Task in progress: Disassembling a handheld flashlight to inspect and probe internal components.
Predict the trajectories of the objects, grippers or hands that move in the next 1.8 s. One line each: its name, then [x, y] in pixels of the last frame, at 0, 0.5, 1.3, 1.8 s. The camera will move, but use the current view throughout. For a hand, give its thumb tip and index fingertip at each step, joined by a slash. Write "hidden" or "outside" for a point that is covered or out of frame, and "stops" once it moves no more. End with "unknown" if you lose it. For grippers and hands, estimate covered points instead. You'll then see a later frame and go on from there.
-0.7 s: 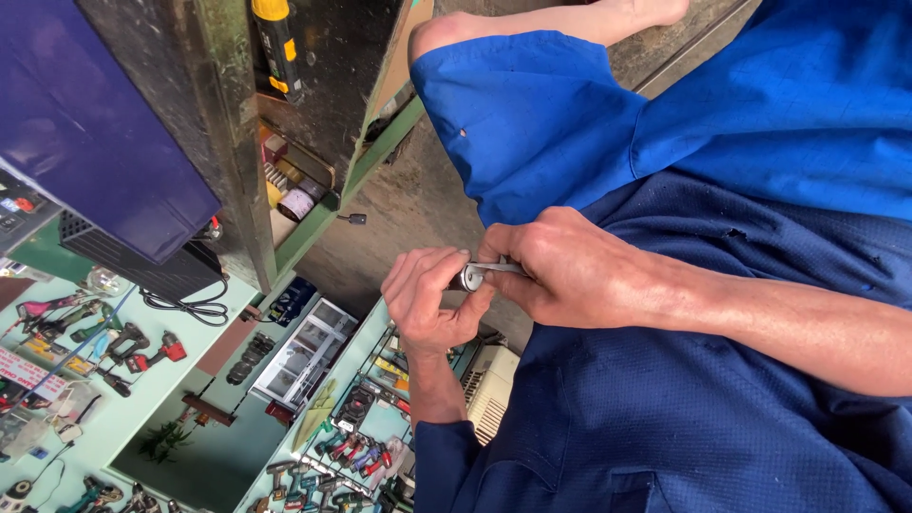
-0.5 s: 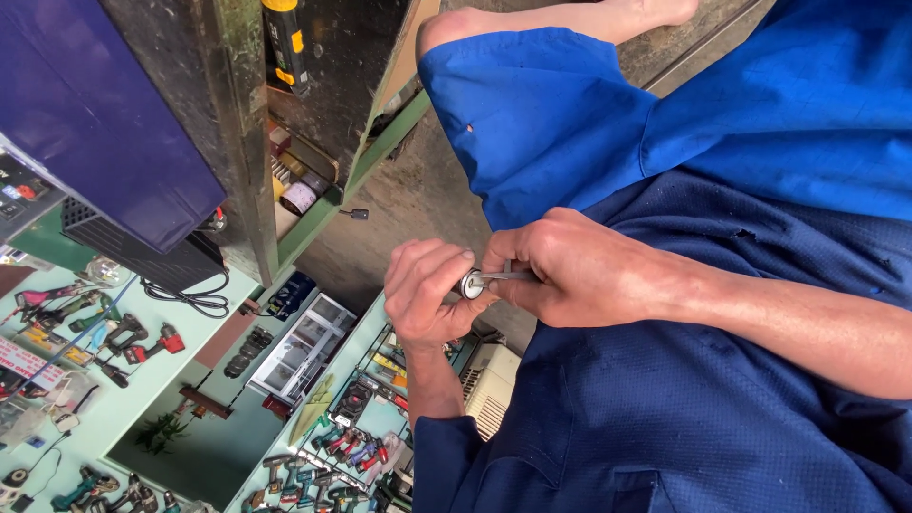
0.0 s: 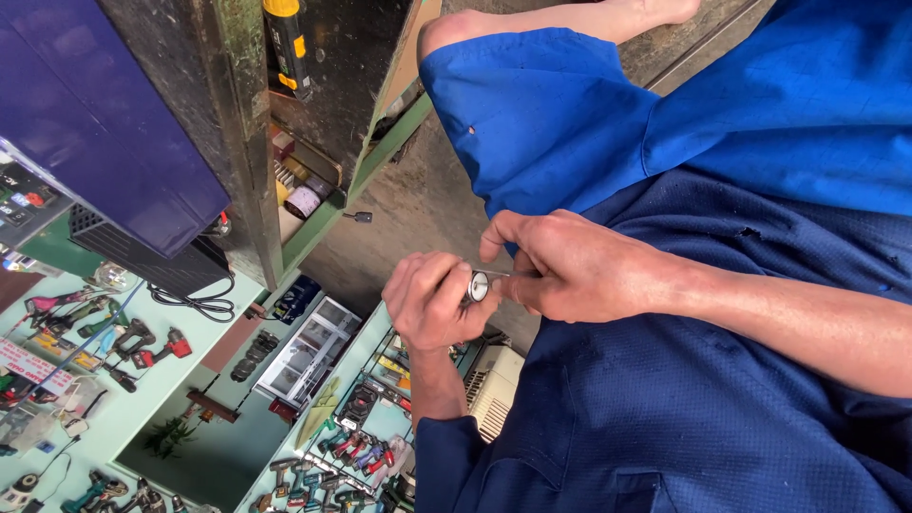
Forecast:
small black flashlight with silver end: [475, 286] [475, 285] [477, 287] [436, 284]
metal tweezers: [510, 275] [512, 270] [516, 268] [527, 216]
left hand: [489, 269]/[471, 265] [501, 280]/[470, 266] [490, 278]/[474, 269] [470, 283]/[448, 250]
right hand: [505, 278]/[502, 278] [512, 286]/[514, 291] [512, 290]/[514, 286] [521, 239]/[525, 237]

